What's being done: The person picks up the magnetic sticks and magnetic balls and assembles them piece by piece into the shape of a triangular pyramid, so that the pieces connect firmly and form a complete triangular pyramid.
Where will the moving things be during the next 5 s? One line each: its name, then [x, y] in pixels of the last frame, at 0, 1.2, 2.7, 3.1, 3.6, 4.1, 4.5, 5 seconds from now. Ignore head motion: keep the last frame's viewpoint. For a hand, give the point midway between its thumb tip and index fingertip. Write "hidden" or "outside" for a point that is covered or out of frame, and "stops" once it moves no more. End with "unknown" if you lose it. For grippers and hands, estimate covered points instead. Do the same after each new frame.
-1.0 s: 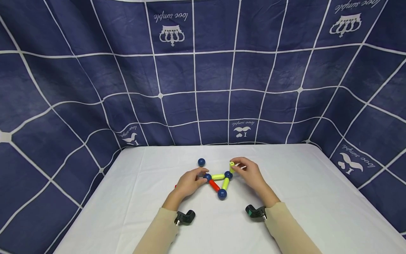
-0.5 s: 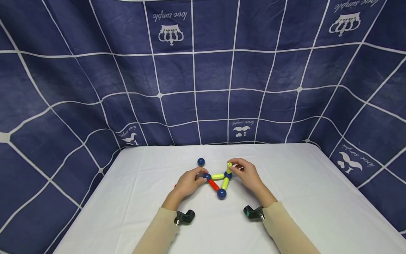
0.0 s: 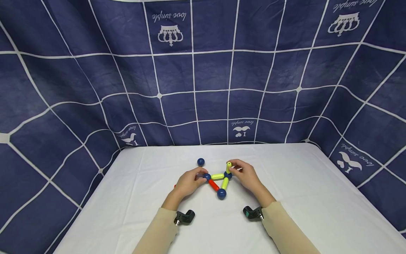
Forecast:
yellow-green magnetic stick: [228, 167] [230, 169] [231, 171] [230, 174] stops
red magnetic stick: hidden [185, 187] [182, 186] [182, 183] [192, 173] [204, 166] [210, 162] [212, 164]
left hand: [205, 178] [194, 166] [180, 187] [181, 183] [191, 172] [201, 166] [207, 162] [210, 163]
right hand: [226, 168] [227, 175] [228, 178] [227, 182] stops

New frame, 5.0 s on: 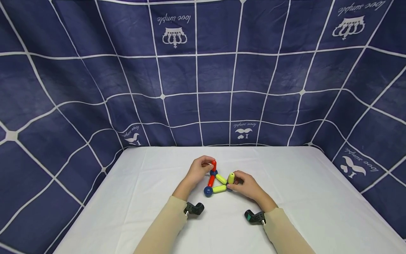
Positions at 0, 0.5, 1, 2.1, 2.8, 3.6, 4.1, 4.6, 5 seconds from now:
light blue magnetic stick: [183, 193] [183, 193] [183, 193] [184, 191] [191, 183] [202, 180] [206, 182] stops
left hand: [212, 165] [208, 167] [200, 176] [184, 195] [191, 183] [202, 180] [206, 183] stops

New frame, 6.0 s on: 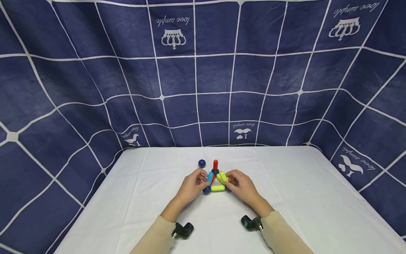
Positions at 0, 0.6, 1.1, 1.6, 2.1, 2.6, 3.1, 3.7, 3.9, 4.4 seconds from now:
right hand: [223, 182] [223, 182] [223, 182] [223, 168] [213, 162] [214, 167] [214, 168] [216, 168] [219, 174] [224, 184]

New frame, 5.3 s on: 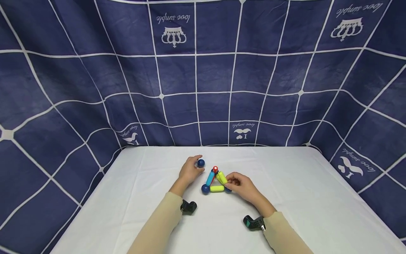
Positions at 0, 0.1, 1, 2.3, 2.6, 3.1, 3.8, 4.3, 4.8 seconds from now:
dark blue magnetic ball: [201, 163] [201, 163] [202, 166] [215, 167] [215, 167] [215, 168] [215, 170] stops
left hand: [200, 164] [200, 165] [200, 166] [213, 167] [214, 168] [214, 169] [213, 171] [214, 172] [208, 183]

